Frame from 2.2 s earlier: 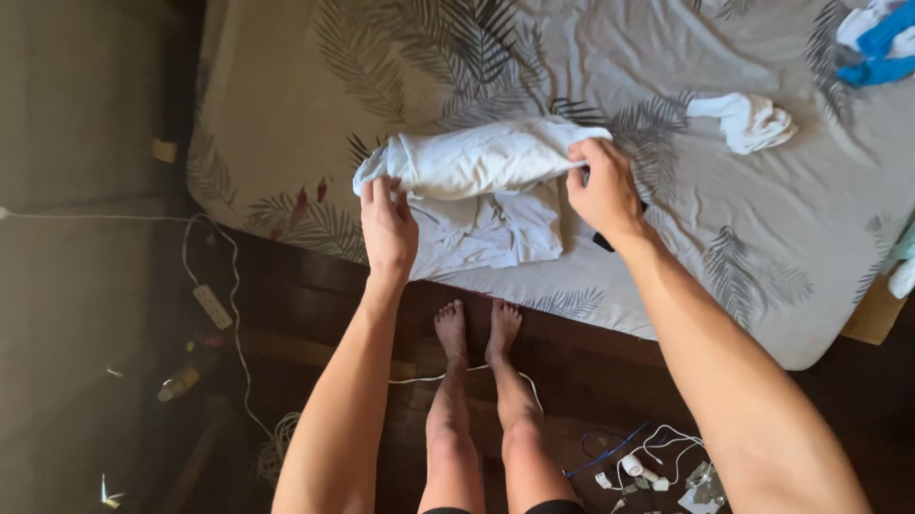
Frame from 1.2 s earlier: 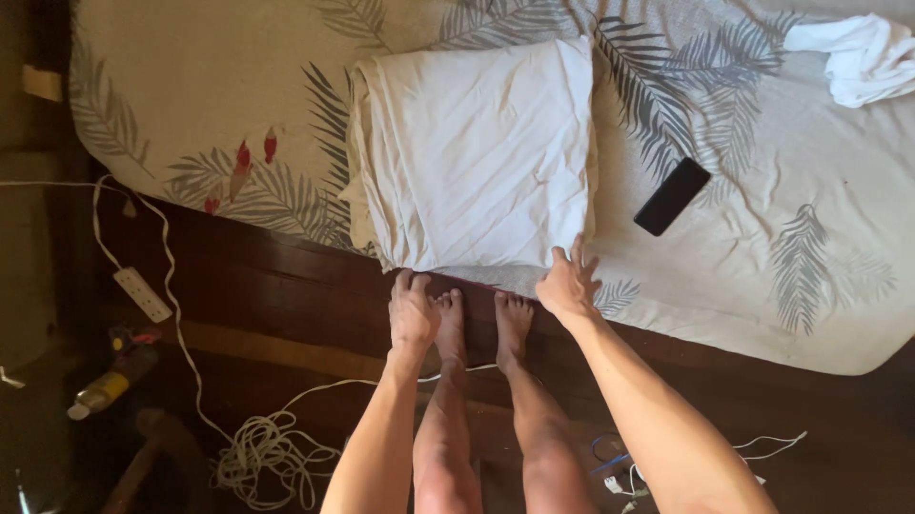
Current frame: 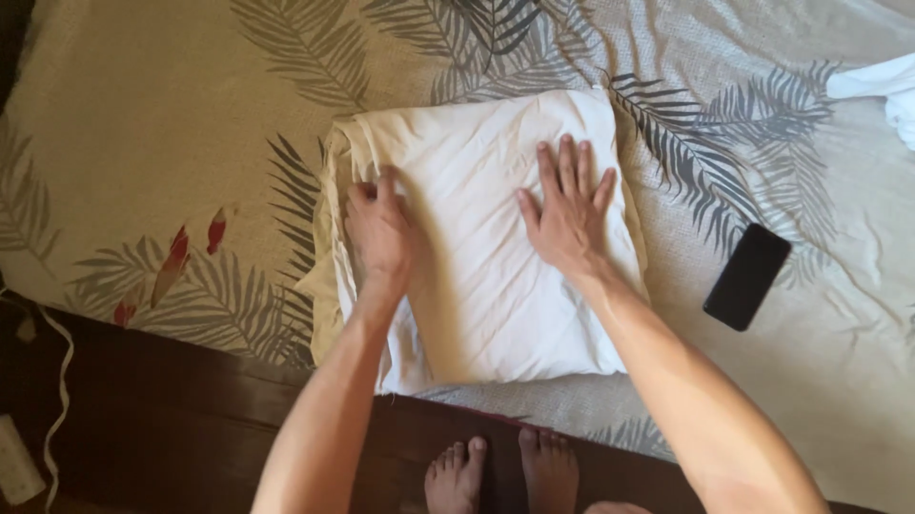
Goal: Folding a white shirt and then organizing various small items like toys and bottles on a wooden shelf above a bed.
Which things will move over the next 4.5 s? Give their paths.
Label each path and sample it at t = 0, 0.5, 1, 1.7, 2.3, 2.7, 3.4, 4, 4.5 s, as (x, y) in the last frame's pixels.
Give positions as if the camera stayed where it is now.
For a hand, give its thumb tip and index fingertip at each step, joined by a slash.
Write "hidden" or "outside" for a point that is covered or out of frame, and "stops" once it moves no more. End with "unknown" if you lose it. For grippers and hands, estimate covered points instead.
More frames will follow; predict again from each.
white shirt: (483, 240) (483, 240) (464, 194) (460, 180) (476, 184) (501, 208) (505, 222) (480, 247) (498, 247)
left hand: (397, 203)/(390, 168) (364, 168)/(341, 127) (372, 150)/(345, 142) (379, 132)/(300, 114) (372, 127)/(314, 17) (401, 147)/(402, 54) (380, 117)/(381, 79) (384, 230)/(372, 196) (364, 173)/(358, 135)
right hand: (520, 192)/(544, 144) (533, 141)/(561, 100) (547, 124)/(600, 94) (560, 115)/(618, 84) (589, 106)/(623, 30) (576, 131)/(578, 29) (595, 97)/(589, 75) (602, 187)/(602, 174) (615, 154)/(610, 150)

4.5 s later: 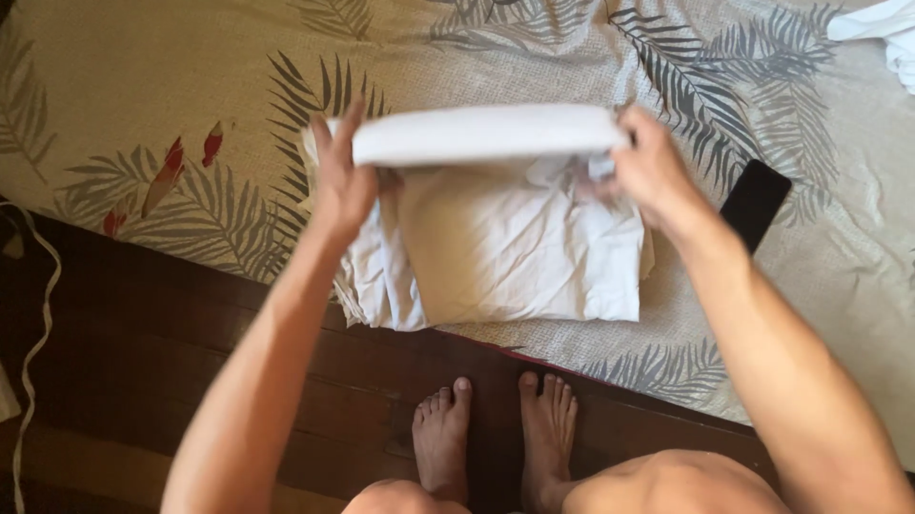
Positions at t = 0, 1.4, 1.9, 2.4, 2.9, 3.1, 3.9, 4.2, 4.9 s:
white shirt: (489, 200) (471, 257) (470, 258) (469, 263) (465, 289) (452, 287) (452, 287) (452, 287) (473, 263)
left hand: (356, 141)/(353, 98) (369, 331)/(382, 285) (377, 330)/(383, 269) (367, 329)/(385, 304) (384, 363)/(388, 336) (391, 346)/(389, 341) (458, 235)/(451, 192) (424, 224)/(399, 185) (383, 224)/(327, 216)
right hand: (609, 143)/(604, 140) (604, 315)/(600, 306) (574, 303)/(589, 287) (593, 318)/(581, 296) (593, 341)/(586, 317) (586, 328)/(587, 304) (481, 234)/(496, 191) (548, 215)/(581, 178) (580, 205)/(627, 177)

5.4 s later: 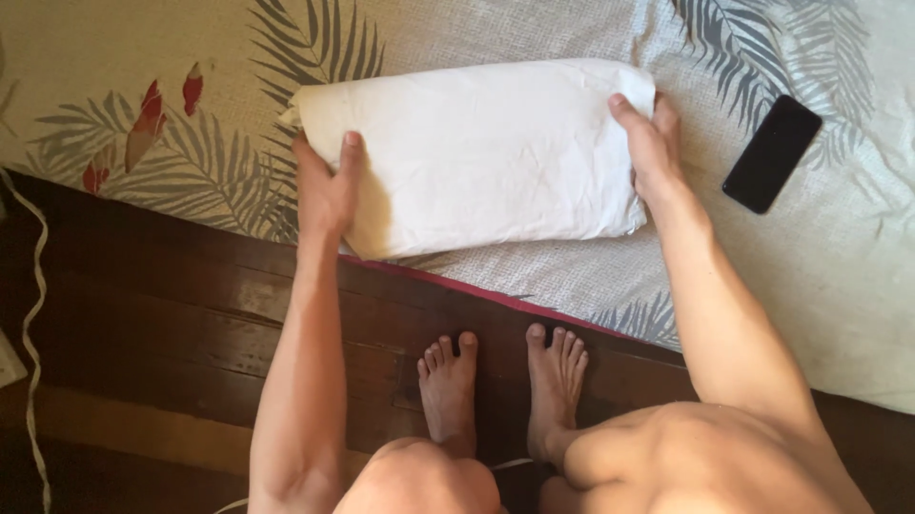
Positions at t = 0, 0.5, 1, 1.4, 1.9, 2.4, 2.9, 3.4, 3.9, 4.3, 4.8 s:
white shirt: (479, 157) (472, 163) (477, 176) (566, 174) hidden hidden hidden hidden hidden hidden hidden
left hand: (354, 135)/(314, 131) (335, 136)/(318, 124) (343, 145)/(319, 136) (323, 115)/(333, 112) (241, 126)/(291, 131) unknown
right hand: (616, 99)/(625, 87) (599, 105)/(601, 94) (602, 125)/(594, 114) (667, 122)/(641, 114) outside/(898, 126) unknown

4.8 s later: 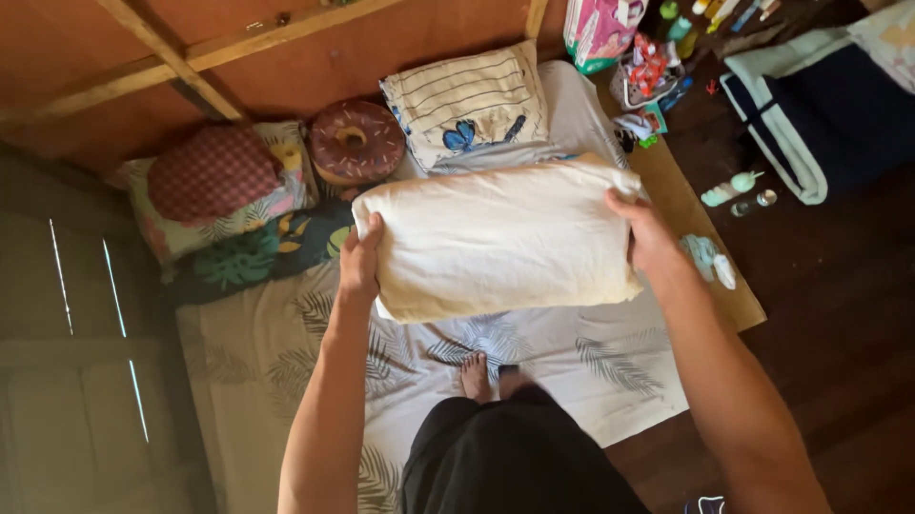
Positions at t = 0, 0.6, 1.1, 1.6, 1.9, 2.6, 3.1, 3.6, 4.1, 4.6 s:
white shirt: (500, 238) (509, 165) (533, 126) (544, 100) (537, 83) (502, 50) (479, 30) (477, 28) (497, 42) (500, 36)
left hand: (375, 221)/(385, 220) (394, 134)/(402, 137) (427, 104)/(429, 108) (446, 75)/(446, 80) (439, 56)/(439, 62) (410, 27)/(413, 37) (397, 9)/(403, 20) (399, 2)/(405, 13) (428, 21)/(424, 35) (439, 19)/(436, 34)
right hand: (607, 195)/(599, 191) (614, 110)/(604, 109) (639, 62)/(634, 57) (648, 29)/(643, 28) (635, 8)/(626, 7) outside outside outside outside outside

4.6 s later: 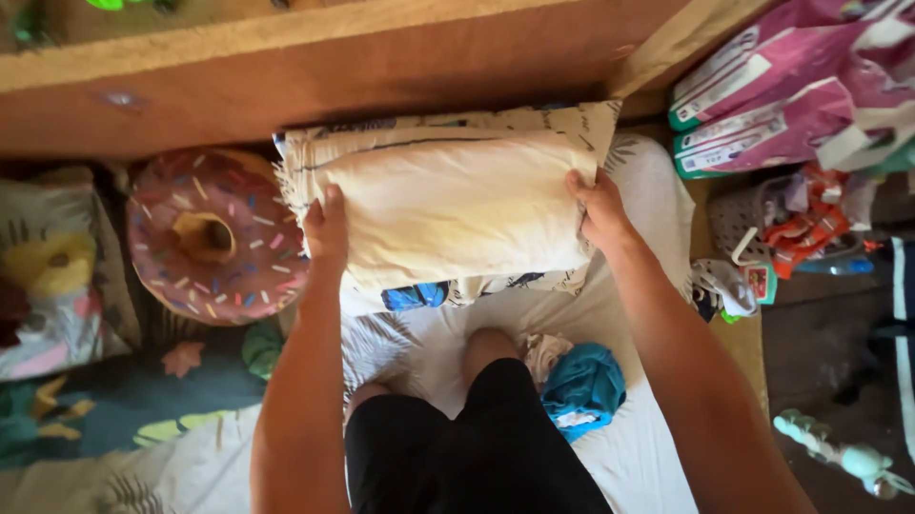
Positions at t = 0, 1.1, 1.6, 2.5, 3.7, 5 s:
white shirt: (455, 208) (427, 195) stops
left hand: (334, 189)/(336, 199) (365, 225)/(368, 182) (345, 237)/(335, 188) (92, 249)/(56, 216) outside outside
right hand: (570, 172)/(569, 162) (478, 215)/(494, 169) (456, 201)/(450, 172) (138, 202)/(121, 200) outside outside

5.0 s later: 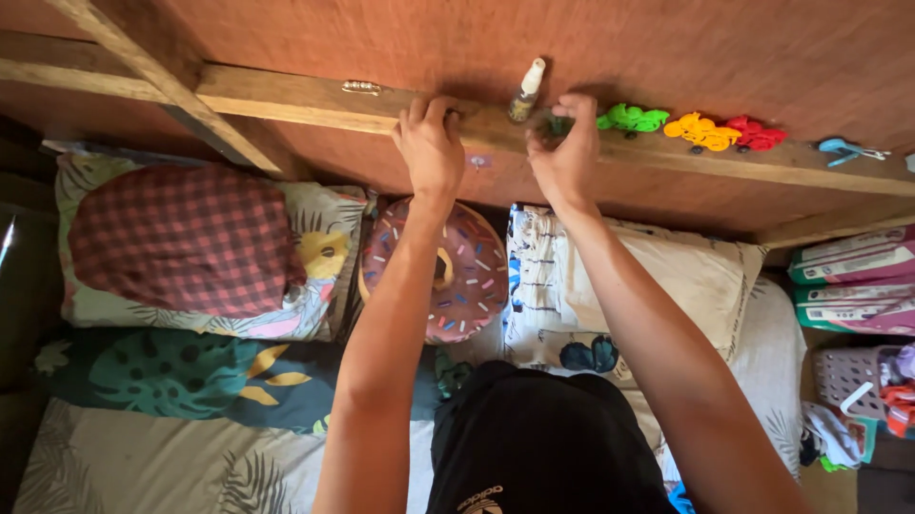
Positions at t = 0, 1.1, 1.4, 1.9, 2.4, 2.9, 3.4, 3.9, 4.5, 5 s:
dark red toy beetle: (452, 114) (486, 127) (523, 143) (569, 129) (561, 125) (538, 117) (541, 109) stops
green toy beetle: (556, 127) (556, 127) (556, 127) (556, 127) (523, 120) (501, 117) (504, 115) (510, 103) stops
left hand: (452, 114)/(451, 100) (470, 145)/(477, 136) (510, 166)/(516, 153) (545, 149)/(556, 122) (520, 143)/(541, 123) (499, 137)/(517, 120) (500, 137)/(523, 115) (586, 164)/(603, 141) (637, 167)/(662, 142) (654, 163)/(676, 132)
right hand: (534, 130)/(563, 101) (498, 133)/(500, 128) (533, 149)/(542, 145) (575, 140)/(588, 133) (568, 136)/(577, 131) (548, 122)/(551, 120) (559, 126)/(561, 124) (655, 144)/(679, 126) (691, 158)/(722, 134) (700, 153)/(721, 130)

